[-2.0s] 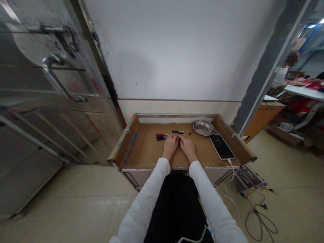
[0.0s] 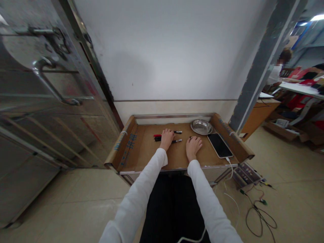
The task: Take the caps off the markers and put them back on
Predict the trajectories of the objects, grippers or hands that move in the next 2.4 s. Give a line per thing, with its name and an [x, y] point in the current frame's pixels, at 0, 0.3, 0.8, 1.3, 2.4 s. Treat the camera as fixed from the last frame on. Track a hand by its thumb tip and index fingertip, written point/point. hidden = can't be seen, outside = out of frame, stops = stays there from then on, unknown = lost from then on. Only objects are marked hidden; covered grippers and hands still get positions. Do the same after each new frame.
small black marker cap: [190, 138] [188, 138] [184, 137] [180, 137] [183, 137]
left hand: [175, 135]/[174, 135] [174, 137]/[173, 137] [175, 138]/[175, 139] [175, 138]/[175, 139] [178, 142]/[177, 140]
right hand: [192, 138]/[191, 138] [188, 137]/[189, 137] [191, 137]/[193, 137] [182, 137]/[178, 136] [185, 137]/[181, 136]

